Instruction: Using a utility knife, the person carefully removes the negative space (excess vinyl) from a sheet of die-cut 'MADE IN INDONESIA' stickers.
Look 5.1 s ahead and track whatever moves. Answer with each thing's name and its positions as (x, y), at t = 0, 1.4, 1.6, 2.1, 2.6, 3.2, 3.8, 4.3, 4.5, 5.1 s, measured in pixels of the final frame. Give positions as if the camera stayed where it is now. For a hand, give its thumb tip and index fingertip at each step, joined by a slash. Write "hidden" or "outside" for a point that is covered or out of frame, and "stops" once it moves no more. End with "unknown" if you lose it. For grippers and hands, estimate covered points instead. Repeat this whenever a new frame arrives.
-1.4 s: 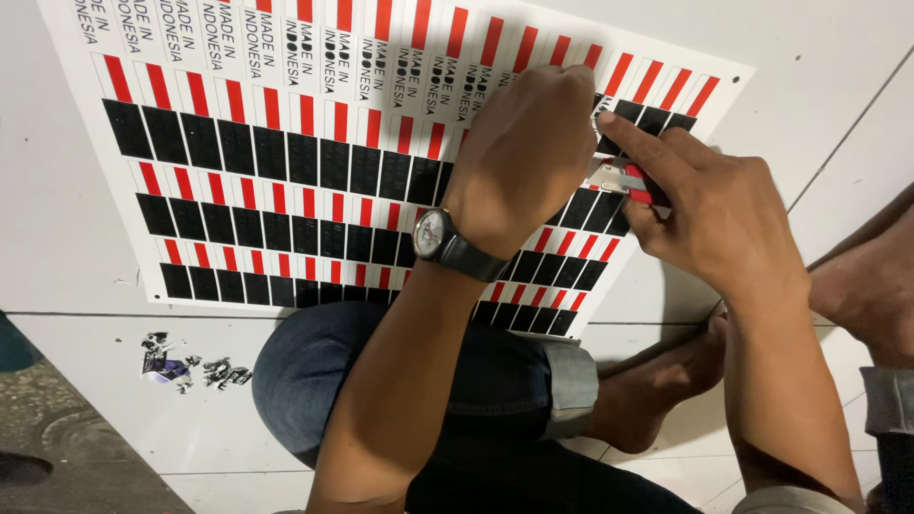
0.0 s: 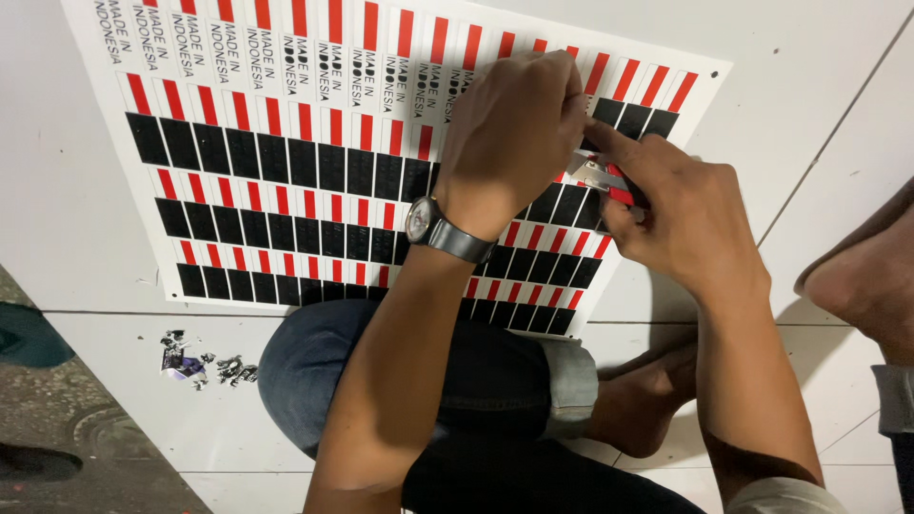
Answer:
red utility knife: (614, 183) (624, 133) stops
black excess vinyl strip: (588, 111) (580, 85) stops
left hand: (573, 93)/(562, 111) (558, 91)/(551, 112) (553, 93)/(548, 115) (557, 92)/(553, 111) (564, 87)/(557, 107) (565, 81)/(562, 101) (558, 94)/(555, 109) stops
right hand: (623, 196)/(589, 130) (625, 139)/(633, 93) stops

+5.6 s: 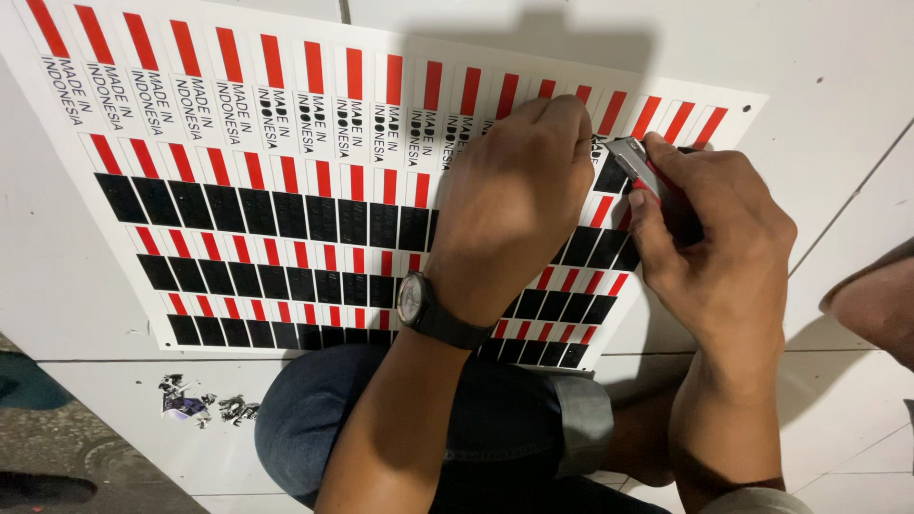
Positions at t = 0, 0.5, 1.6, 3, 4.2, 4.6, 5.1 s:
left hand: (572, 146)/(570, 162) (573, 147)/(571, 164) (582, 141)/(580, 146) (603, 152)/(596, 147) (596, 132)/(592, 141) (597, 133)/(593, 137) (598, 142)/(595, 140)

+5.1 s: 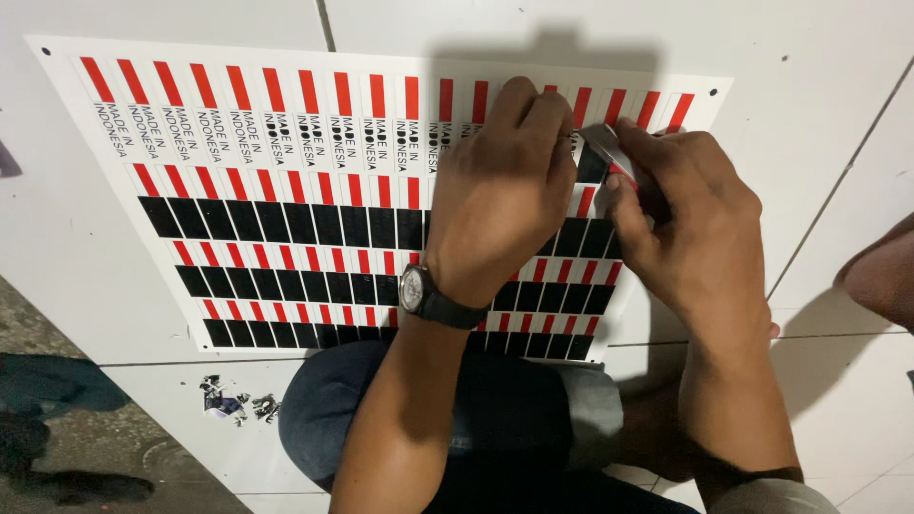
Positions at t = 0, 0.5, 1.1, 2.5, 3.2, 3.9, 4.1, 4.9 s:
left hand: (560, 135)/(556, 133) (573, 133)/(562, 128) (567, 131)/(561, 136) (554, 149)/(560, 139) (585, 128)/(568, 133) (562, 131)/(564, 139) stops

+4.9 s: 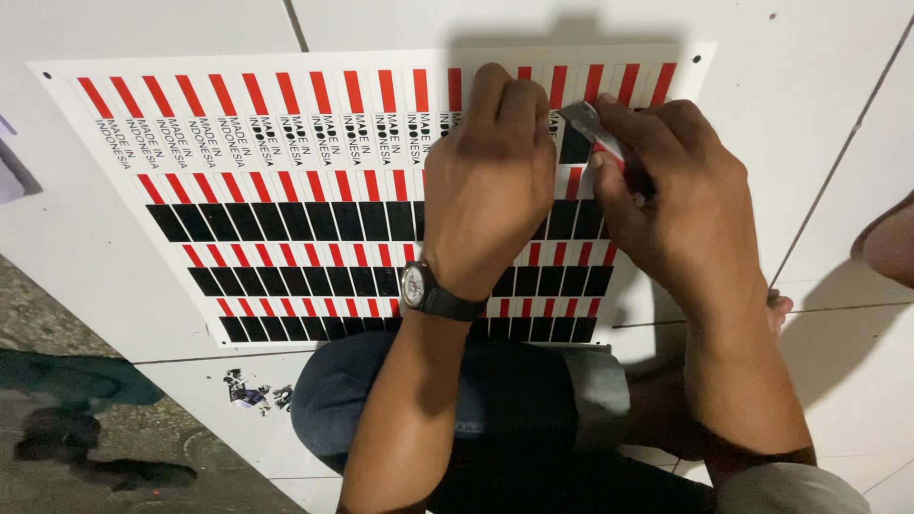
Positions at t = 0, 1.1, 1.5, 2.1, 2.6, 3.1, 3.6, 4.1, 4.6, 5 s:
red utility knife: (608, 146) (612, 149) (603, 185) (569, 219) (573, 220) (570, 220) (574, 218) (607, 182) (596, 179) (598, 177)
black excess vinyl strip: (553, 121) (545, 139) (549, 145) (549, 145) (547, 129) (544, 126) (544, 127) (543, 126) (541, 126) hidden
left hand: (538, 119)/(538, 119) (532, 119)/(537, 120) (537, 119)/(537, 126) (541, 120)/(540, 129) (547, 147)/(532, 149) (539, 148)/(532, 155) (532, 151)/(530, 154) (527, 147)/(528, 149) (523, 147)/(522, 154) (519, 147)/(519, 155)
right hand: (610, 162)/(601, 102) (609, 164)/(605, 107) (594, 201)/(593, 153) (576, 222)/(551, 176) (584, 219)/(553, 169) (591, 222)/(550, 175) (591, 223)/(559, 181) (596, 193)/(611, 147) (582, 190)/(601, 148) (590, 182)/(604, 142)

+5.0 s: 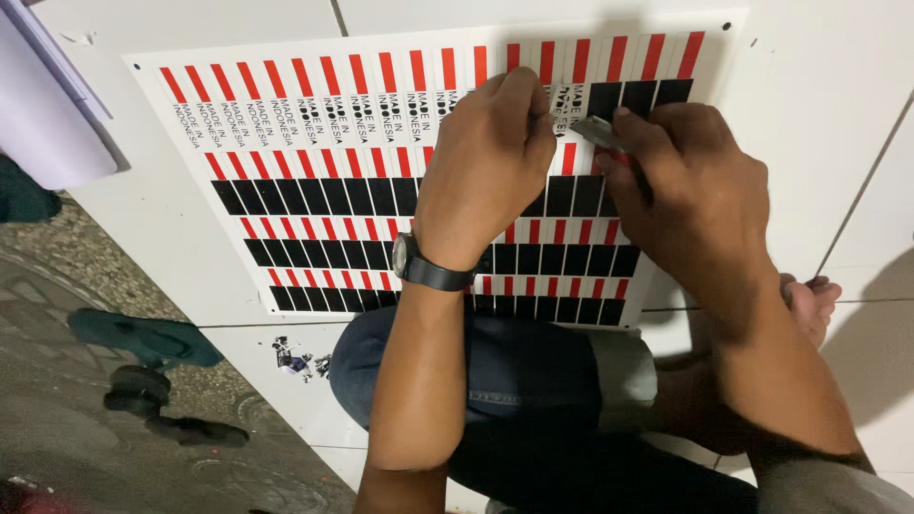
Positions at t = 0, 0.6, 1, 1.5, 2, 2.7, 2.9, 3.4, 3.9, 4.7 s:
right hand: (611, 156)/(624, 114) (610, 158)/(626, 110) (610, 155)/(624, 111) (609, 152)/(624, 107) (607, 161)/(614, 122) (604, 150)/(619, 108) (611, 149)/(621, 106) (612, 150)/(622, 107) (622, 166)/(648, 113) (603, 182)/(620, 130)

